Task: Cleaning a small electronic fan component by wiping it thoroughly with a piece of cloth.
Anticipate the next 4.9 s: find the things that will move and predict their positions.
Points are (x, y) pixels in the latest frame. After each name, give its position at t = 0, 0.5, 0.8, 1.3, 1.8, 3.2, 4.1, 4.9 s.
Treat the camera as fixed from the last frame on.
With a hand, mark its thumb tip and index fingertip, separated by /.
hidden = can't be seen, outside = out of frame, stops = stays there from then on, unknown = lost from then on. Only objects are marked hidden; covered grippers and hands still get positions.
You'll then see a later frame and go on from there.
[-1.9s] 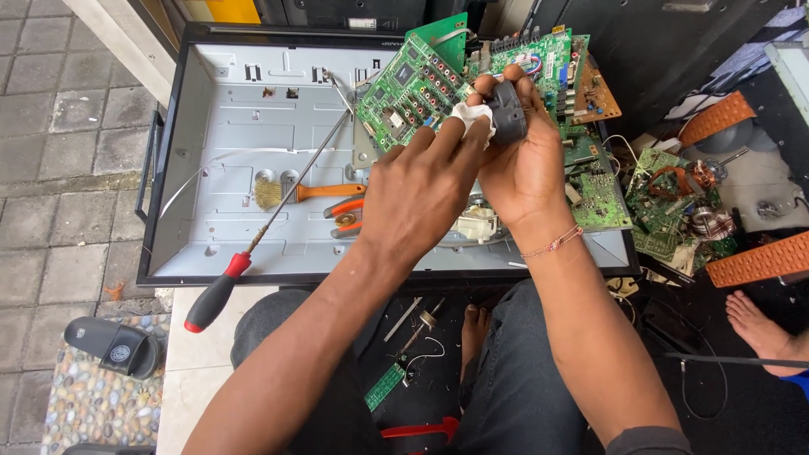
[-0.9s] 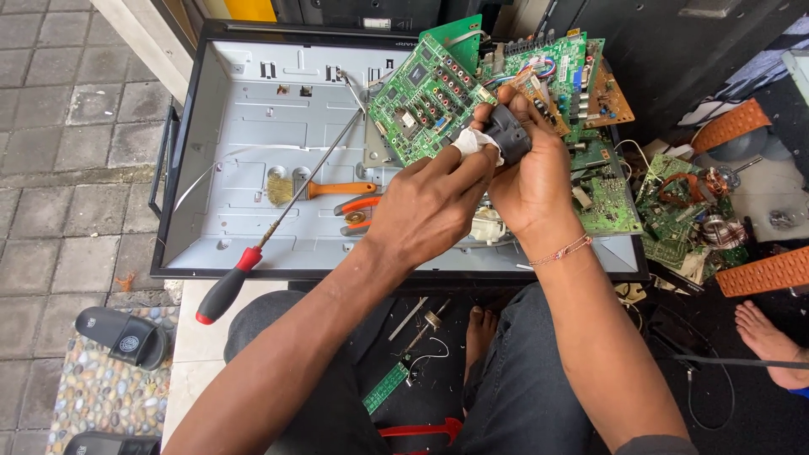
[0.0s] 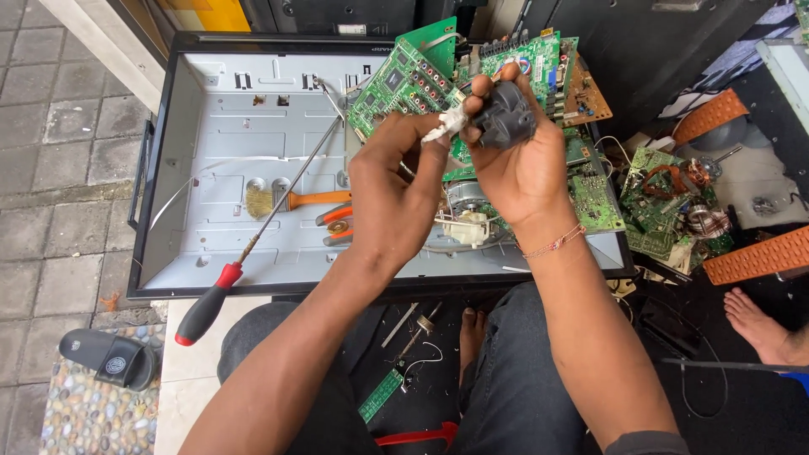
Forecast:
black round plastic fan component: (506, 115) (494, 116) (482, 118) (491, 108) (504, 111) (494, 112) (489, 114) (486, 118)
crumpled white cloth: (449, 124) (462, 132) (467, 140) (478, 154) (471, 131) (452, 141) (461, 146) (468, 142)
left hand: (439, 138)/(451, 130) (471, 162)/(476, 126) (456, 147)/(470, 124) (466, 160)/(482, 152) (460, 145)/(475, 117) (454, 139)/(454, 139) (468, 140)/(463, 136) (459, 146)/(460, 140)
right hand: (522, 83)/(509, 78) (513, 84)/(495, 82) (506, 86)/(490, 89) (519, 75)/(502, 78) (522, 80)/(508, 72) (516, 79)/(498, 77) (508, 82)/(493, 81) (501, 85)/(485, 83)

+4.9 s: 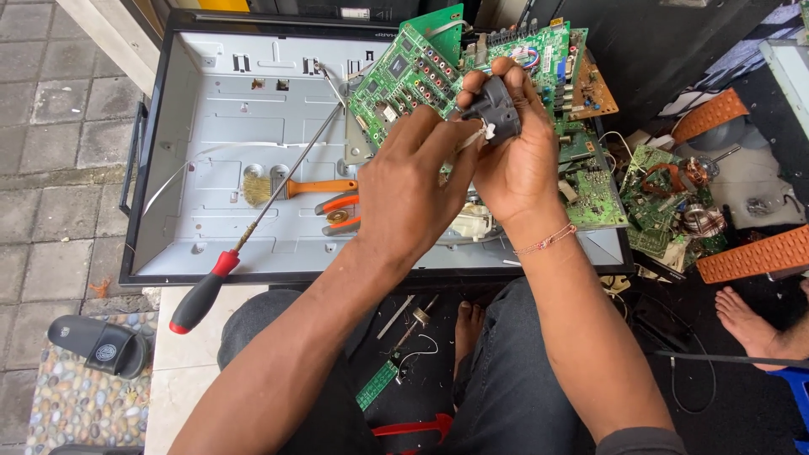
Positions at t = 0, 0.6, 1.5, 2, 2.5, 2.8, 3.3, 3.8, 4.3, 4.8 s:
black round plastic fan component: (498, 109) (502, 110) (489, 120) (488, 125) (493, 120) (491, 119) (497, 118) (494, 128) (516, 124) (513, 114)
crumpled white cloth: (480, 133) (474, 130) (476, 140) (473, 147) (471, 147) (468, 139) (482, 138) (481, 149) (419, 110) (441, 119)
left hand: (470, 136)/(472, 130) (454, 136)/(481, 136) (452, 151)/(470, 143) (467, 155)/(473, 141) (480, 150)/(476, 136) (462, 138)/(462, 136) (472, 142)/(477, 137) (468, 151)/(478, 150) (420, 112)/(418, 109) (433, 119)/(434, 119)
right hand: (514, 74)/(498, 72) (520, 77)/(504, 74) (506, 82)/(487, 85) (506, 89)/(487, 91) (514, 83)/(492, 86) (512, 84)/(492, 84) (513, 85)/(497, 87) (511, 88)/(493, 92) (522, 91)/(521, 83) (526, 82)/(513, 74)

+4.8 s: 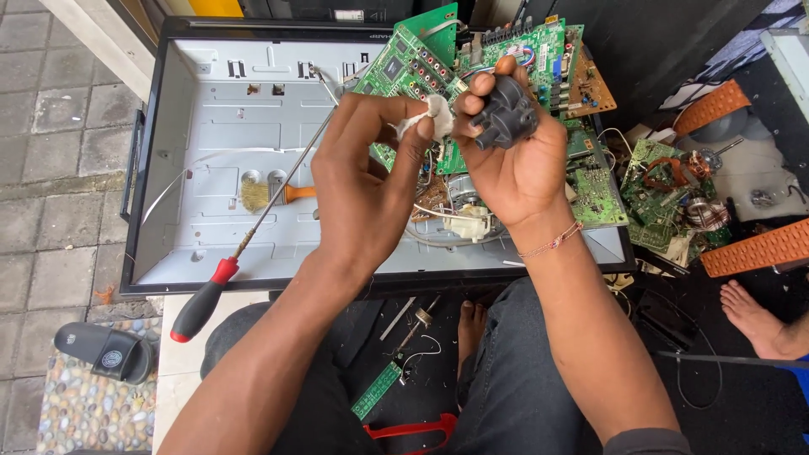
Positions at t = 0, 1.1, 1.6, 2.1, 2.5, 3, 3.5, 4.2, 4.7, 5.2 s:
black round plastic fan component: (507, 112) (467, 130) (481, 122) (501, 109) (491, 112) (485, 102) (484, 97) (472, 111) (469, 112) (466, 112)
crumpled white cloth: (431, 120) (438, 138) (448, 122) (414, 119) (429, 114) (435, 120) (454, 116) (450, 99) (448, 109) (453, 129)
left hand: (423, 121)/(425, 120) (425, 156)/(433, 153) (444, 141)/(453, 137) (412, 128)/(421, 114) (421, 114)/(416, 86) (431, 116)/(433, 117) (452, 141)/(451, 125) (453, 121)/(447, 117) (447, 118)/(449, 73) (442, 131)/(440, 126)
right hand: (520, 79)/(506, 71) (479, 97)/(464, 95) (496, 85)/(478, 83) (517, 76)/(494, 70) (517, 73)/(479, 79) (518, 66)/(485, 66) (518, 64)/(501, 64) (495, 78)/(470, 98) (489, 83)/(466, 89) (490, 86)/(464, 98)

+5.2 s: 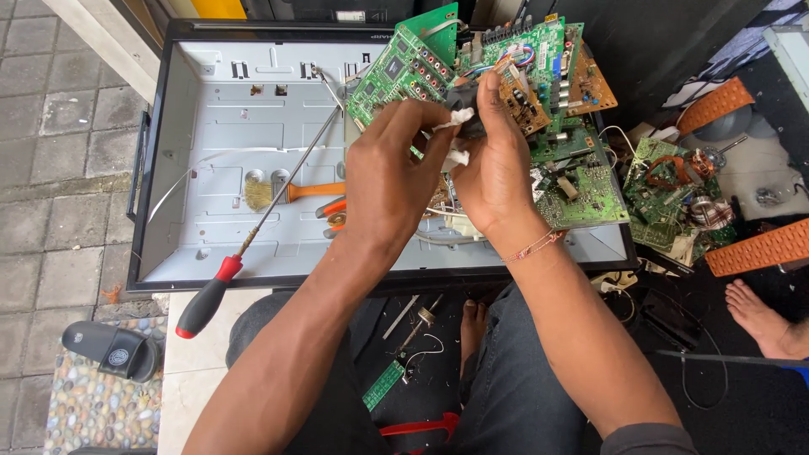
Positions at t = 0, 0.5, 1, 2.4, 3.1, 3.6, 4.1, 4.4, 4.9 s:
black round plastic fan component: (469, 110) (471, 115) (473, 112) (492, 106) (495, 97) (486, 88) (494, 91) (494, 88) (476, 114)
crumpled white cloth: (456, 126) (465, 108) (463, 109) (477, 117) (481, 126) (478, 109) (472, 118) (472, 95) (459, 114)
left hand: (446, 129)/(443, 124) (454, 122)/(458, 108) (445, 129)/(456, 113) (466, 128)/(470, 109) (477, 138)/(475, 119) (467, 127)/(471, 102) (458, 128)/(467, 108) (461, 121)/(462, 98) (437, 126)/(442, 137)
right hand: (493, 84)/(467, 97) (492, 86)/(468, 78) (503, 86)/(472, 89) (518, 87)/(501, 72) (538, 77)/(502, 60) (527, 79)/(490, 58) (538, 74)/(504, 54) (533, 75)/(500, 56) (494, 89)/(492, 81)

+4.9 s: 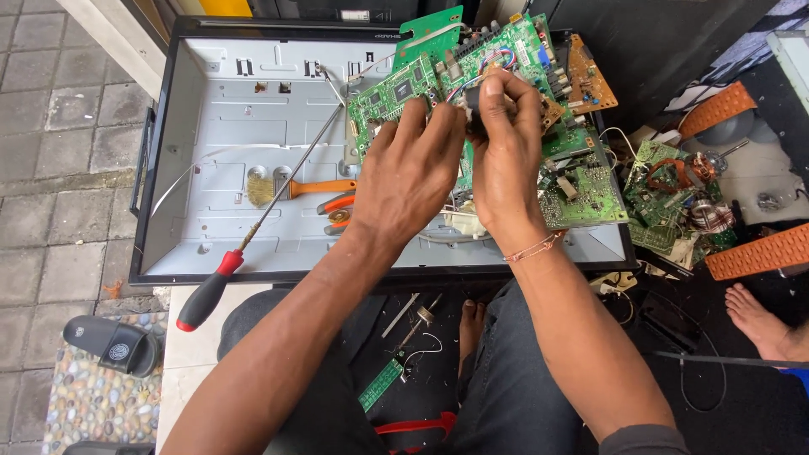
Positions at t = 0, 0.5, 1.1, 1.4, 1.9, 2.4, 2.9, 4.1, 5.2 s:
black round plastic fan component: (477, 111) (469, 101) (456, 114) (467, 98) (469, 99) (479, 91) (485, 94) (488, 98) (458, 111)
crumpled white cloth: (460, 111) (411, 106) (433, 118) (441, 126) (461, 129) (427, 116) (430, 116) (475, 126) (455, 133)
left hand: (438, 122)/(443, 133) (394, 113)/(404, 97) (416, 138)/(421, 137) (422, 135)/(431, 114) (453, 138)/(453, 142) (416, 129)/(414, 120) (418, 132)/(420, 124) (462, 150)/(477, 126) (437, 158)/(444, 159)
right hand: (495, 87)/(493, 80) (501, 77)/(473, 74) (475, 91)/(471, 89) (504, 76)/(466, 69) (509, 84)/(471, 68) (519, 77)/(476, 46) (523, 73)/(462, 60) (532, 81)/(477, 80) (485, 87)/(467, 97)

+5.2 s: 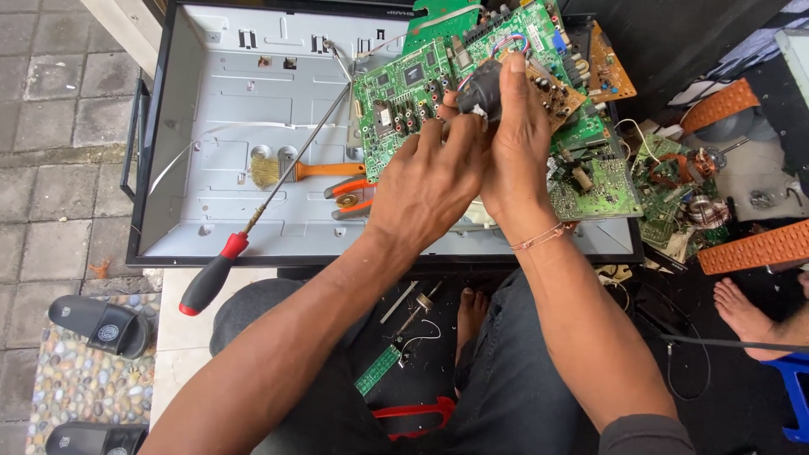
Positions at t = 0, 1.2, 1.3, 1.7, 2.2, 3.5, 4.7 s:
black round plastic fan component: (484, 90) (504, 77) (507, 75) (507, 74) (513, 73) (512, 75) (499, 84)
crumpled white cloth: (479, 114) (470, 108) (469, 105) (467, 101) (470, 111) (437, 88) (470, 110)
left hand: (459, 139)/(465, 141) (470, 112)/(473, 117) (464, 110)/(463, 106) (480, 117)/(473, 103) (479, 122)/(471, 114) (434, 89)/(435, 103) (455, 113)/(454, 113)
right hand: (518, 64)/(493, 76) (559, 52)/(497, 41) (561, 53)/(499, 41) (559, 51)/(497, 42) (564, 50)/(503, 40) (560, 52)/(498, 50) (541, 53)/(479, 69)

